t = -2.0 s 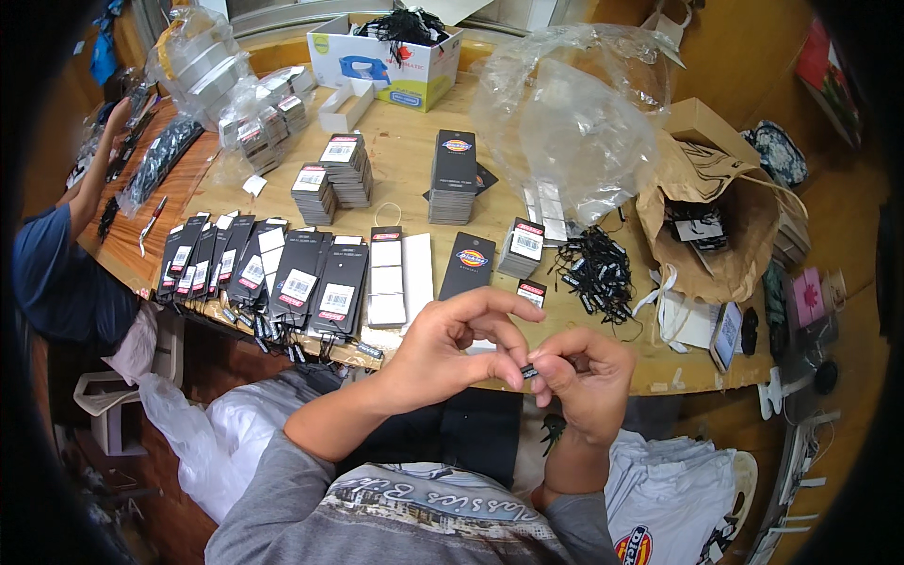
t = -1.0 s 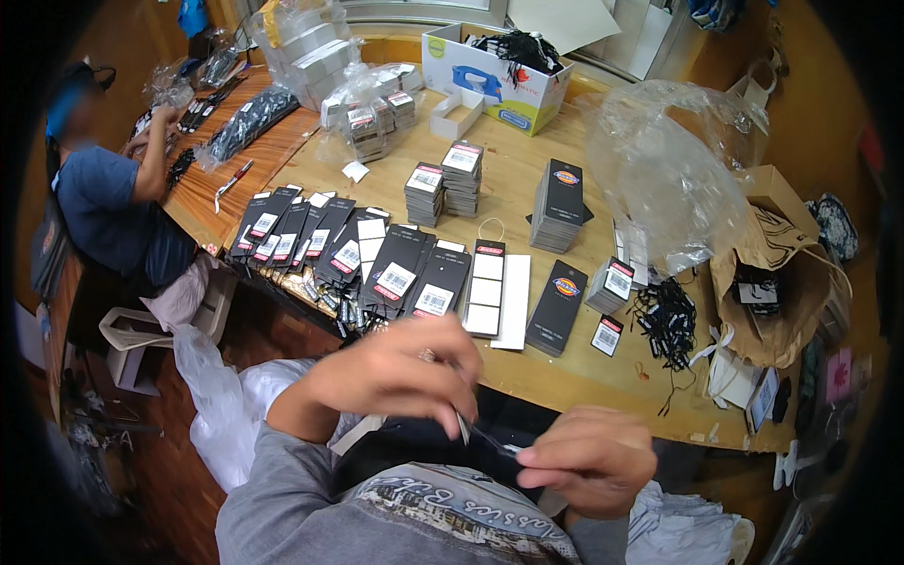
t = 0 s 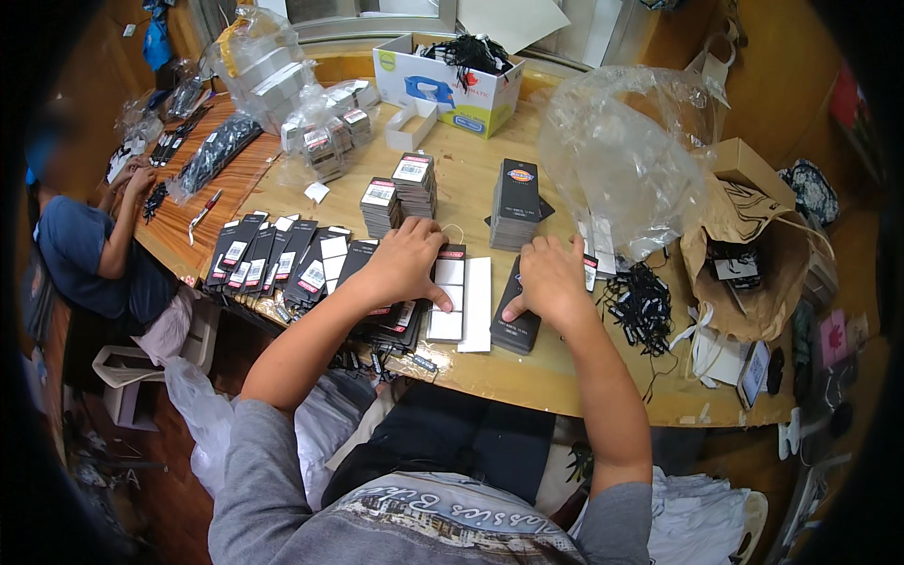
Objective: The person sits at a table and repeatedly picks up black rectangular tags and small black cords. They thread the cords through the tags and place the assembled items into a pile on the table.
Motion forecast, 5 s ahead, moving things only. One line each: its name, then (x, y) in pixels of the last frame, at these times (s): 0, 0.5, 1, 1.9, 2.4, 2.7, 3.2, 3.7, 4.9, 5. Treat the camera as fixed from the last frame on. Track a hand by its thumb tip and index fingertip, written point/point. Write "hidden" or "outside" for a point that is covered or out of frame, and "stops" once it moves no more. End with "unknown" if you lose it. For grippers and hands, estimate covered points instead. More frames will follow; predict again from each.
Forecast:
black Dickies logo tag: (514, 316) (533, 318) (514, 347) (540, 378) (552, 377) (569, 376) (602, 373) (589, 384) (536, 338) (536, 339)
long tag with white panels: (448, 294) (490, 306) (515, 297) (545, 325) (559, 331) (574, 332) (613, 331) (605, 336) (529, 311) (534, 321)
small barcode tag: (588, 273) (588, 273) (573, 330) (551, 361) (565, 371) (583, 370) (626, 365) (617, 374) (569, 347) (569, 346)
black cord with plastic seal: hidden hidden hidden (661, 349) (666, 319) (679, 280) (653, 300) (636, 317) (613, 361) (612, 364)
left hand: (438, 309)/(441, 235) (484, 283)/(477, 259) (511, 317)/(503, 308) (540, 348)/(527, 335) (554, 356)/(554, 342) (572, 356)/(576, 342) (621, 348)/(628, 336) (617, 350)/(618, 340) (553, 336)/(535, 311) (556, 342)/(542, 318)
right hand: (512, 316)/(531, 263) (549, 279)/(551, 270) (571, 347)/(593, 317) (659, 342)/(660, 333) (657, 314)/(663, 310) (683, 282)/(683, 271) (658, 299)/(656, 281) (657, 304)/(650, 291) (586, 349)/(594, 345) (581, 352)/(591, 348)

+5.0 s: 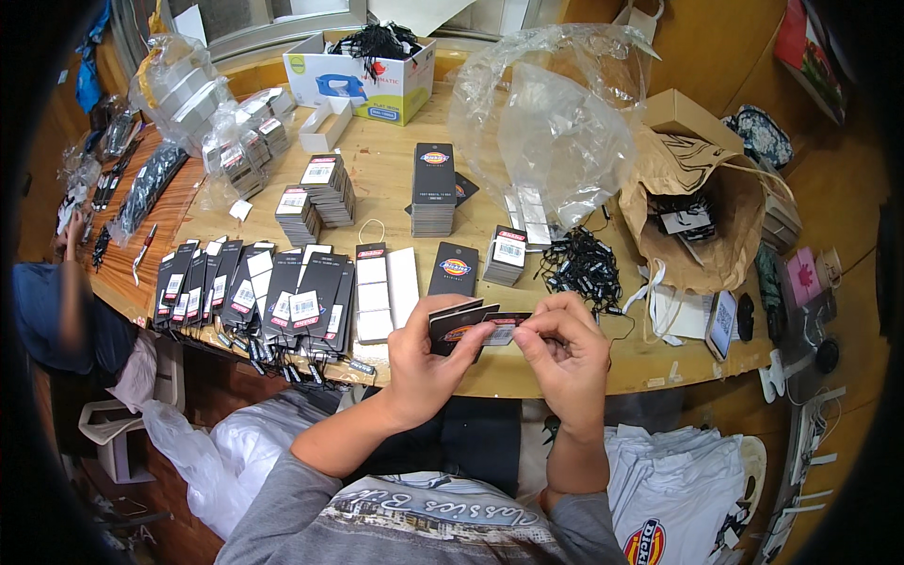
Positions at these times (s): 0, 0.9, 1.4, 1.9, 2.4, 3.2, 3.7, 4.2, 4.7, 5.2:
black Dickies logo tag: (460, 328) (488, 343) (497, 328) (500, 337) (510, 342) (510, 344) (490, 364) (489, 356) (500, 376) (485, 371)
long tag with white panels: (455, 309) (485, 340) (494, 326) (497, 334) (507, 339) (507, 341) (486, 363) (475, 352) (487, 373) (456, 357)
small barcode tag: (501, 329) (496, 340) (513, 330) (514, 334) (518, 336) (519, 339) (503, 355) (494, 361) (507, 376) hidden
black cord with plastic seal: (551, 342) (546, 342) (543, 357) (539, 362) (538, 361) (539, 361) (516, 356) (509, 353) (529, 358) (516, 357)
left hand: (486, 327)/(464, 305) (487, 345)/(500, 319) (476, 343)/(486, 314) (479, 347)/(491, 323) (480, 357)/(508, 325) (481, 351)/(500, 331) (492, 355)/(494, 343) (427, 317)/(414, 314) (493, 353)/(507, 340) (499, 363)/(506, 320)
right hand: (514, 334)/(524, 328) (521, 327)/(531, 324) (521, 336)/(531, 334) (521, 340)/(532, 339) (526, 339)/(534, 338) (516, 347)/(526, 343) (511, 350)/(523, 346) (525, 366)/(526, 359) (538, 355)/(536, 344) (527, 353)/(524, 343)

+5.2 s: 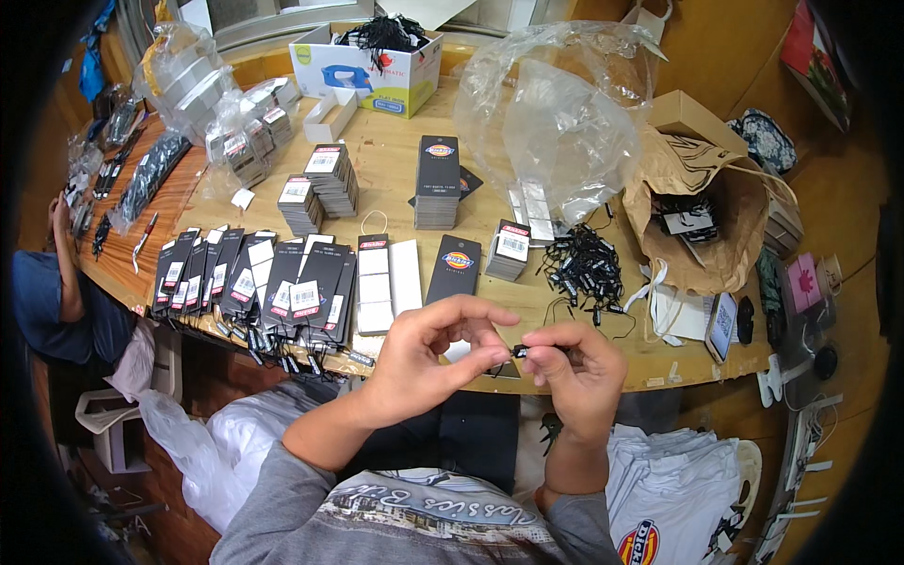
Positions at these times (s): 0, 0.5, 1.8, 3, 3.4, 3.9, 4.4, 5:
black Dickies logo tag: (487, 364) hidden (287, 282) stops
black cord with plastic seal: (518, 352) (508, 374) hidden hidden hidden hidden hidden hidden
black Dickies logo tag: (455, 268) (455, 268) (454, 296) (431, 318) (457, 348) (423, 364) (442, 389) (438, 392)
long tag with white panels: (374, 284) (374, 284) (378, 283) (457, 274) (462, 311) (418, 359) (435, 382) (431, 387)
stack of small barcode tags: (510, 249) (510, 249) (510, 249) (510, 249) (510, 249) (514, 270) (512, 309) (505, 307)
left hand: (501, 357)/(510, 314) (505, 387)/(514, 318) (375, 286)/(374, 234) (427, 269)/(457, 235) (452, 331)/(465, 312) (464, 285)/(472, 282) (503, 316)/(507, 321) (492, 310)/(493, 327)
right hand: (529, 348)/(527, 338) (515, 371)/(511, 362) (456, 297)/(466, 237) (472, 294)/(486, 276) (499, 310)/(508, 282) (509, 293)/(533, 240) (535, 324)/(545, 314) (528, 329)/(537, 317)

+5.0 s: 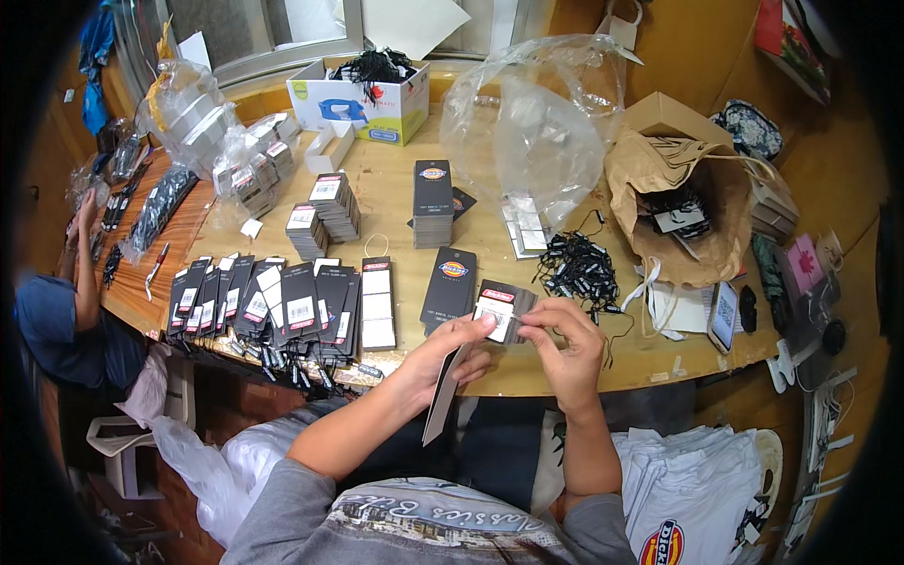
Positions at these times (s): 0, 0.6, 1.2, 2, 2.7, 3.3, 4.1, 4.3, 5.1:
black Dickies logo tag: (442, 393) (449, 405) (449, 411) (451, 409) (438, 410) (427, 407) (428, 403) (430, 403) (424, 418)
long tag with white panels: (436, 393) (447, 403) (447, 408) (445, 409) (435, 407) (424, 405) (426, 401) (427, 400) (421, 415)
stack of small barcode tags: (500, 311) (503, 309) (496, 322) (501, 325) (491, 327) (491, 334) (498, 337) (493, 332) (498, 363)
thin rubber band: hidden hidden hidden hidden (508, 312) (492, 300) (512, 311) (500, 303) (499, 325)
left hand: (488, 314)/(492, 332) (510, 336)/(504, 306) (515, 349)/(491, 287) (514, 345)/(514, 320) (503, 353)/(496, 320) (499, 351)/(497, 338) (503, 359)/(504, 338) (499, 356)/(499, 338) (499, 383)/(498, 362)
right hand: (525, 331)/(532, 319) (534, 308)/(539, 296) (531, 327)/(531, 320) (539, 333)/(543, 329) (523, 286)/(524, 292) (512, 279)/(516, 289) (525, 290)/(529, 300) (506, 287)/(510, 290) (510, 314)/(502, 320)

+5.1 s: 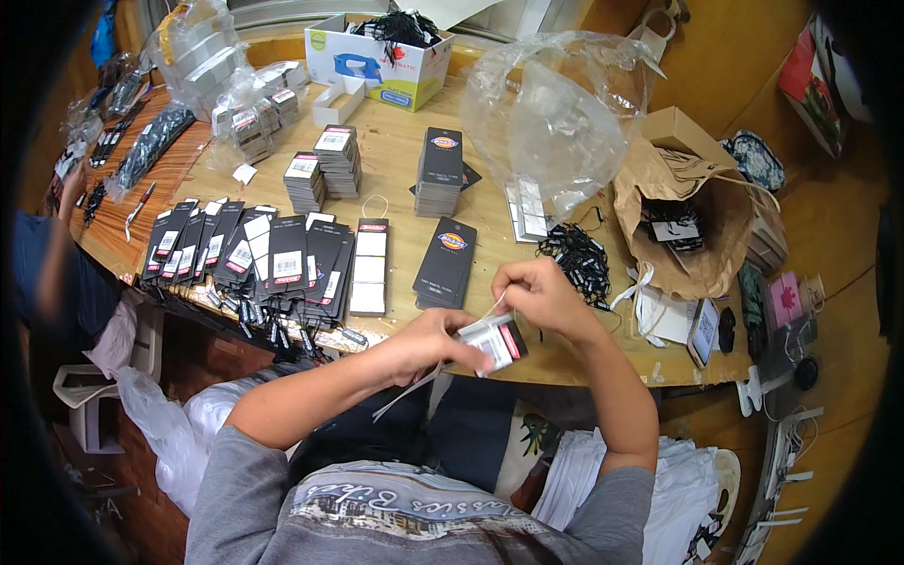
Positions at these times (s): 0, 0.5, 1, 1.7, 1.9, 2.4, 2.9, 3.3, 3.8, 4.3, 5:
black Dickies logo tag: (407, 393) (397, 382) (443, 385) (409, 406) (426, 373) (474, 321) (429, 316) (429, 318) (435, 324) (438, 306) (467, 366)
long tag with white panels: (404, 390) (394, 379) (440, 382) (406, 403) (423, 373) (463, 269) (416, 264) (416, 264) (417, 269) (419, 253) (464, 319)
stack of small barcode tags: (492, 343) (481, 312) (502, 293) (504, 268) (504, 265) (504, 265) (499, 260) (528, 239) (502, 285) (507, 280) (507, 280)
thin rubber band: (494, 305) (563, 275) hidden hidden hidden hidden hidden hidden hidden hidden hidden
small barcode tag: hidden hidden hidden hidden hidden hidden hidden hidden (498, 288) (500, 284) (473, 353)
left hand: (491, 365)/(488, 343) (479, 346)/(484, 309) (507, 308)/(496, 304) (437, 305)/(437, 283) (429, 268)/(430, 265) (468, 294)/(485, 284) (428, 292)/(440, 281) (427, 293)/(440, 281) (424, 292)/(441, 281) (426, 280)/(445, 267) (466, 347)/(476, 336)
right hand: (508, 295)/(499, 300) (560, 276)/(559, 272) (530, 299)/(537, 240) (500, 261)/(509, 242) (519, 269)/(544, 231) (501, 310)/(515, 278) (506, 289)/(506, 226) (523, 278)/(526, 228) (503, 314)/(507, 262) (504, 297)/(512, 266) (495, 340)/(500, 335)

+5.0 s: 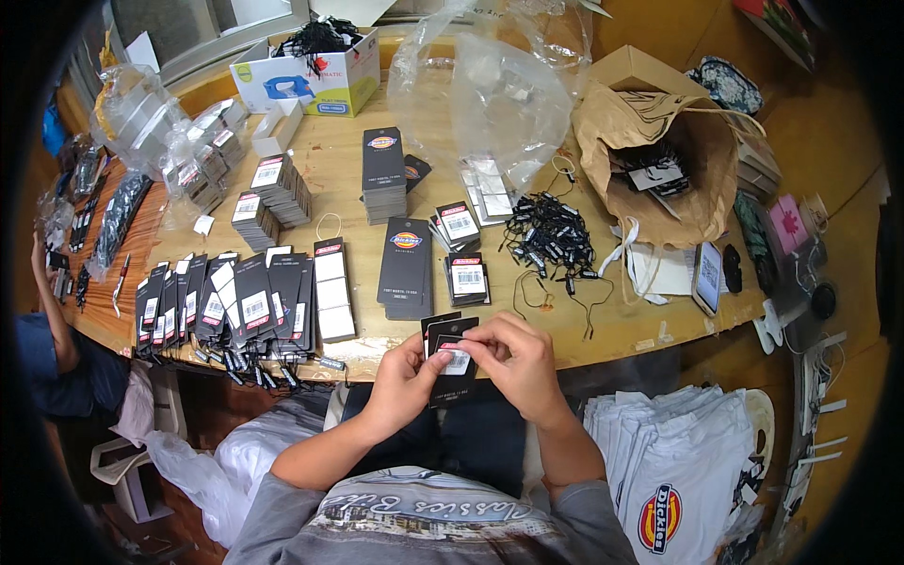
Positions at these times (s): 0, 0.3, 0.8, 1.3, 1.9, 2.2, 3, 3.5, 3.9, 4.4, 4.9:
black Dickies logo tag: (452, 370) (445, 374) (459, 369) (524, 348) (502, 375) (473, 343) (449, 316) (463, 326) (469, 324) (467, 332) (475, 333)
long tag with white panels: (438, 322) (429, 321) (443, 313) (520, 283) (500, 311) (455, 284) (446, 308) (452, 296) (465, 319) (458, 307) (469, 333)
small barcode tag: (453, 356) (446, 361) (459, 355) (531, 329) (507, 356) (474, 326) (479, 306) (499, 314) (492, 314) (497, 320) (493, 322)
black cord with plastic seal: hidden (553, 269) (551, 237) (545, 260) (620, 218) (620, 316) (492, 335) (499, 337) (486, 344) (491, 332) (480, 346)
left hand: (446, 351)/(455, 337) (441, 355)/(450, 344) (456, 347)/(467, 334) (526, 317)/(536, 308) (505, 346)/(516, 342) (469, 319)/(479, 307) (465, 318)/(450, 306) (456, 333)/(463, 311) (461, 337)/(469, 312) (446, 321)/(454, 303) (448, 341)/(476, 315)
right hand: (473, 339)/(477, 333) (559, 271)/(557, 266) (546, 237)/(549, 233) (549, 263)/(538, 257) (634, 218)/(618, 203) (635, 294)/(633, 279) (490, 314)/(502, 312) (503, 313)/(517, 308) (502, 328)/(515, 325) (492, 334)/(506, 333) (487, 337)/(504, 333)

